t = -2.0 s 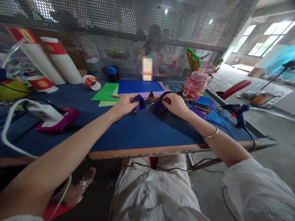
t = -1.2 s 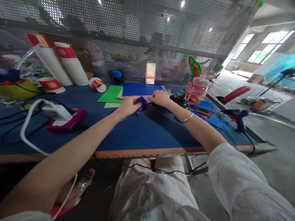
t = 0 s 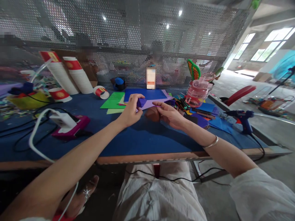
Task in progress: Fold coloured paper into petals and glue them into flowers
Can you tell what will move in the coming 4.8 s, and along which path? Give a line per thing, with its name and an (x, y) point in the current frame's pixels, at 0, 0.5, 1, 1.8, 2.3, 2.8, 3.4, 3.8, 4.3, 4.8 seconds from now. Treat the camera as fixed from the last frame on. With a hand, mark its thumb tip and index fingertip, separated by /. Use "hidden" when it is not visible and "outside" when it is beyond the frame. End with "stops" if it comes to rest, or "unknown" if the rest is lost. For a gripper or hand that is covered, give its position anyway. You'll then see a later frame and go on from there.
purple folded paper petal: (141, 103) (144, 103) (146, 105) (146, 106) (149, 106) (147, 109) (145, 105) (146, 105) (147, 106) (147, 109)
brown folded paper petal: (153, 114) (154, 115) (150, 116) (151, 115) (153, 114) (154, 113) (153, 110) (155, 107) stops
left hand: (140, 110)/(145, 99) (144, 108)/(148, 98) (142, 111)/(149, 99) (142, 112)/(151, 102) (146, 112)/(153, 100) (152, 113)/(154, 104) (148, 108)/(150, 100) (147, 109)/(149, 99) (148, 110)/(151, 101) (148, 112)/(153, 103)
right hand: (154, 108)/(153, 103) (156, 107)/(153, 100) (154, 114)/(153, 105) (154, 112)/(154, 103) (155, 111)/(156, 102) (155, 107)/(156, 103) (152, 116)/(152, 104) (156, 111)/(153, 100) (155, 111)/(152, 100) (155, 113)/(149, 103)

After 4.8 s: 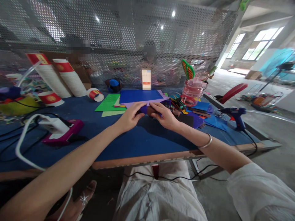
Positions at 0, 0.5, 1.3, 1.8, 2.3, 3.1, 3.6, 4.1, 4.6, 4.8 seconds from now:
purple folded paper petal: (143, 110) (140, 111) (135, 108) (134, 108) (124, 95) (132, 109) (139, 115) stops
brown folded paper petal: (151, 110) (147, 112) (144, 107) (143, 106) (132, 94) (142, 108) (142, 103) (141, 102) stops
black folded paper petal: hidden hidden hidden hidden (164, 109) (155, 105) (150, 109) (152, 105) (151, 105) (148, 107)
left hand: (144, 113)/(148, 104) (149, 118)/(148, 104) (146, 111)/(142, 103) (145, 111)/(142, 103) (134, 96)/(132, 95) (143, 110)/(145, 101) (143, 104)/(147, 101) stops
right hand: (151, 114)/(145, 104) (148, 115)/(144, 106) (173, 100)/(173, 102) (161, 106)/(157, 103) (173, 97)/(168, 96) (164, 102)/(156, 94) (155, 107)/(149, 102) (157, 106)/(156, 93) (155, 109)/(154, 96) (153, 109)/(155, 104)

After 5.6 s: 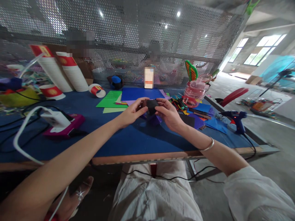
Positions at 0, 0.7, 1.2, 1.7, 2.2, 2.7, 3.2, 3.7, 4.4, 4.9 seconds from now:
purple folded paper petal: (144, 112) (140, 110) (142, 111) (143, 112) (143, 113) (144, 112) (145, 111) (147, 101) (140, 97) (140, 98)
brown folded paper petal: (143, 104) (141, 99) (143, 100) (144, 101) (144, 102) (145, 103) (144, 103) (140, 102) (133, 100) (135, 104)
black folded paper petal: (152, 106) (154, 105) (152, 107) (151, 107) (151, 108) (151, 109) (152, 107) (148, 113) (142, 109) (144, 111)
left hand: (149, 107)/(150, 100) (145, 102)/(145, 94) (146, 104)/(146, 95) (147, 104)/(148, 97) (147, 106)/(148, 98) (148, 107)/(149, 99) (143, 97)/(144, 92) (148, 107)/(149, 95) (145, 106)/(142, 94) (145, 112)/(143, 96)
right hand: (155, 107)/(157, 100) (156, 106)/(156, 99) (154, 108)/(154, 101) (153, 109)/(152, 100) (152, 110)/(151, 101) (151, 112)/(150, 103) (151, 113)/(151, 100) (148, 119)/(144, 109) (165, 104)/(162, 105) (169, 105)/(168, 106)

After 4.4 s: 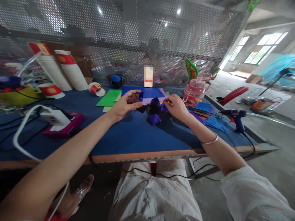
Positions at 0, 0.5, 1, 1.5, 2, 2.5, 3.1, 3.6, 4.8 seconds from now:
purple folded paper petal: (140, 96) (140, 96) (141, 98) (144, 100) (142, 98) (141, 98) (144, 99) (146, 101) (153, 109)
brown folded paper petal: (133, 99) (135, 102) (138, 107) (140, 109) (140, 107) (140, 107) (139, 109) (140, 112) (147, 120)
black folded paper petal: (142, 108) (144, 110) (146, 112) (147, 111) (149, 109) (148, 110) (147, 110) (148, 111) (154, 119)
purple folded paper petal: (164, 107) (166, 106) (165, 97) (155, 109) (158, 103) (153, 104) (155, 106) (157, 113) (161, 116)
left hand: (145, 104)/(142, 93) (145, 111)/(143, 94) (147, 117)/(145, 94) (149, 120)/(150, 95) (148, 117)/(147, 93) (148, 117)/(147, 94) (148, 119)/(149, 93) (147, 121)/(151, 95) (150, 126)/(160, 104)
right hand: (165, 103)/(162, 104) (169, 104)/(168, 105) (168, 98)/(168, 96) (160, 112)/(158, 111) (162, 101)/(168, 102) (158, 102)/(162, 102) (158, 102)/(158, 97) (156, 105)/(155, 98) (158, 104)/(158, 100)

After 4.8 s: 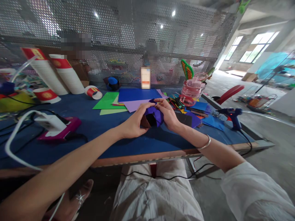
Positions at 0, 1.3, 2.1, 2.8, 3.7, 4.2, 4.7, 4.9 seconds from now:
purple folded paper petal: (150, 110) (152, 113) (135, 94) hidden hidden hidden hidden hidden
brown folded paper petal: (144, 122) (147, 125) (131, 100) (134, 102) (128, 96) (131, 101) (136, 107) (136, 107)
black folded paper petal: (151, 120) (152, 122) (140, 109) (141, 111) (136, 104) (141, 109) hidden hidden
purple folded paper petal: (159, 117) (158, 119) (141, 96) (144, 101) (140, 96) (143, 99) stops
black folded paper petal: (152, 110) (152, 110) (152, 110) (153, 109) (170, 89) (156, 102) (150, 107) (149, 108)
left hand: (148, 128)/(157, 105) (149, 131)/(160, 108) (143, 107)/(138, 93) (143, 109)/(140, 98) (138, 97)/(135, 97) (143, 108)/(140, 98) (145, 116)/(142, 97) (143, 117)/(144, 98)
right hand: (155, 105)/(155, 101) (156, 107)/(155, 102) (162, 100)/(160, 100) (154, 112)/(153, 105) (168, 94)/(167, 91) (163, 98)/(158, 95) (155, 108)/(152, 96) (154, 108)/(152, 97)

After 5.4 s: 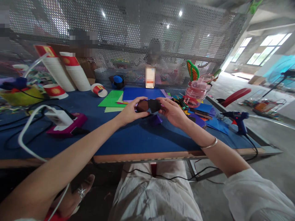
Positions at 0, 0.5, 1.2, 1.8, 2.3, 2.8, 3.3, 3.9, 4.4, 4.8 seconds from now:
brown folded paper petal: (142, 106) (143, 106) (140, 106) (140, 106) (140, 107) (141, 108) (142, 110) (138, 113) hidden hidden
black folded paper petal: (154, 106) (155, 105) (154, 108) (153, 109) (151, 109) (150, 108) (149, 110) (144, 109) (141, 111) (141, 109)
left hand: (151, 115)/(149, 100) (149, 116)/(149, 99) (146, 115)/(148, 98) (142, 114)/(147, 98) (142, 115)/(149, 99) (143, 98)/(149, 98) (144, 102)/(150, 99) (142, 95)/(150, 103) (141, 95)/(151, 108) (141, 96)/(152, 111)
right hand: (159, 101)/(157, 100) (155, 110)/(155, 101) (157, 111)/(152, 102) (156, 113)/(151, 105) (154, 113)/(151, 104) (153, 112)/(148, 103) (153, 113)/(147, 104) (163, 101)/(156, 95) (149, 120)/(150, 93) (149, 121)/(149, 97)

